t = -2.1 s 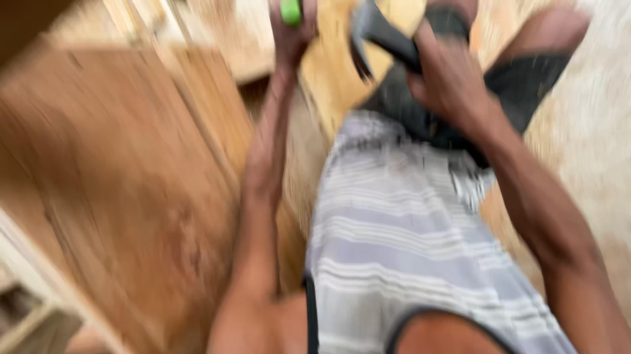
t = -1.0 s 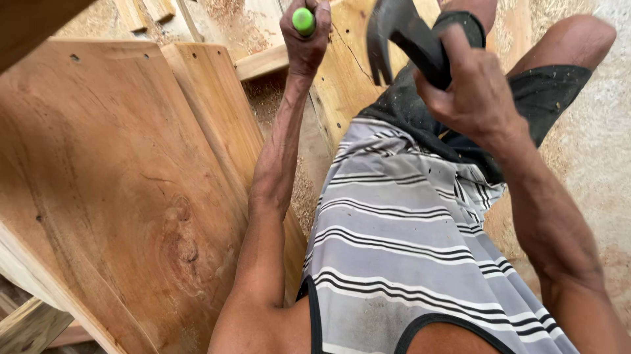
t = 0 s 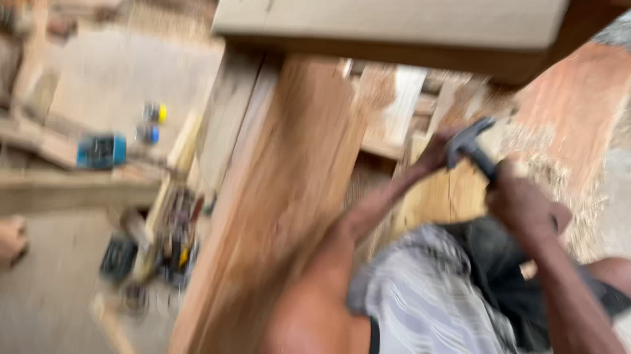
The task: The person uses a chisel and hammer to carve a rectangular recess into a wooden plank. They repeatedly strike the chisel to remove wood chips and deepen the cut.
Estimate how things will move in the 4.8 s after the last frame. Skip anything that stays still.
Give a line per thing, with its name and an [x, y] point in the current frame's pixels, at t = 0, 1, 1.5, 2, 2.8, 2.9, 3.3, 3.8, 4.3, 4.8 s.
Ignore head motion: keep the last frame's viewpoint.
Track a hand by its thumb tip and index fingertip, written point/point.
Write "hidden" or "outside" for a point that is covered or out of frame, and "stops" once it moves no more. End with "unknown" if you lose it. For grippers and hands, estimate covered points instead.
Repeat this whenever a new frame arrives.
claw hammer with black handle: [483, 163] [542, 270] [547, 302] [517, 257] [524, 158] [609, 243] [528, 220] [538, 271] [524, 270] [509, 249]
chisel with green handle: hidden hidden [436, 150] [429, 148] [449, 145] [449, 148] [450, 145] [426, 141] [423, 144] [438, 147]
left hand: [484, 141]/[478, 136] [464, 158]/[457, 154] [451, 154]/[439, 158] [452, 150]/[448, 154] [472, 149]/[463, 152] [473, 148]/[462, 150] [469, 154]/[455, 154] [448, 142]/[443, 146] [447, 143]/[439, 149] [462, 144]/[450, 148]
right hand: [497, 180]/[510, 166] [522, 265]/[536, 274] [524, 294]/[537, 301] [500, 261]/[525, 259] [522, 192]/[535, 176] [545, 190]/[566, 173] [526, 233]/[548, 222] [523, 269]/[536, 275] [509, 269]/[524, 269] [525, 181]/[541, 187]

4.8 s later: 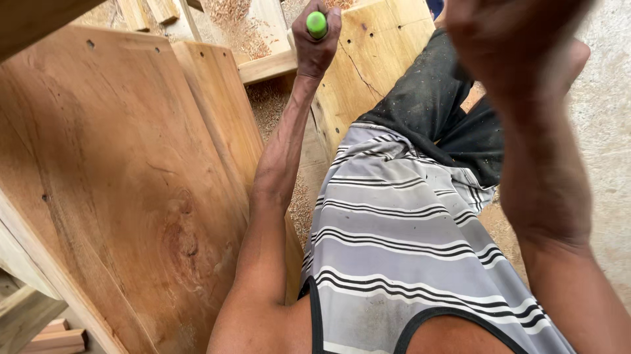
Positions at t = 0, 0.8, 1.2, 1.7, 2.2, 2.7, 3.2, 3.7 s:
claw hammer with black handle: [432, 97] [406, 79] [426, 128] [413, 144] [412, 148] [413, 146] [416, 147] [409, 143]
chisel with green handle: [317, 25] [362, 38] [381, 43] [338, 90] [281, 19] [294, 25] [297, 1] outside
left hand: [337, 4]/[329, 18] [340, 32]/[334, 43] [395, 30]/[385, 40] [362, 82]/[358, 86] [292, 3]/[296, 12] [291, 7]/[294, 23] unknown
right hand: [406, 17]/[424, 15] [417, 97]/[423, 62] [424, 137]/[437, 124] [414, 156]/[425, 145] [412, 159]/[422, 149] [414, 159]/[425, 149] [417, 160]/[426, 150] [411, 156]/[423, 141]

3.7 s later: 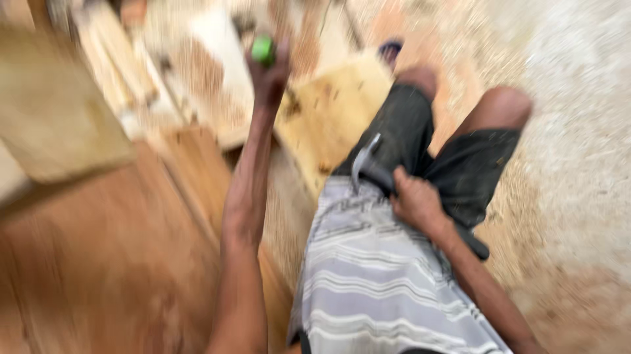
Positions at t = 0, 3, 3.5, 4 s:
chisel with green handle: [264, 52] hidden hidden [307, 99]

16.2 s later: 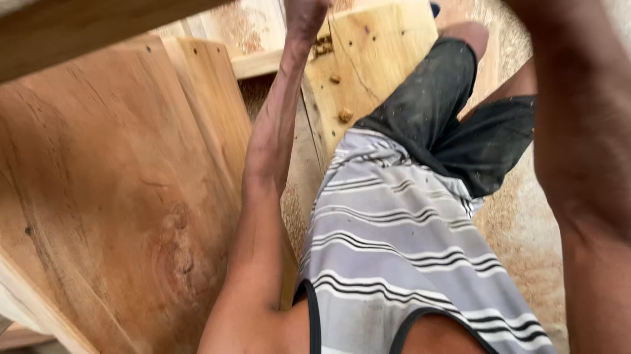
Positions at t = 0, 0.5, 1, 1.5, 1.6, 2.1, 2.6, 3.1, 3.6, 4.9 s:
claw hammer with black handle: hidden hidden [410, 62] [425, 134] [421, 134] [421, 134] [473, 18] [541, 52] [493, 82] [467, 112]
chisel with green handle: hidden hidden [347, 109] [245, 12] outside [296, 31] [318, 32] [330, 20] [336, 14] hidden

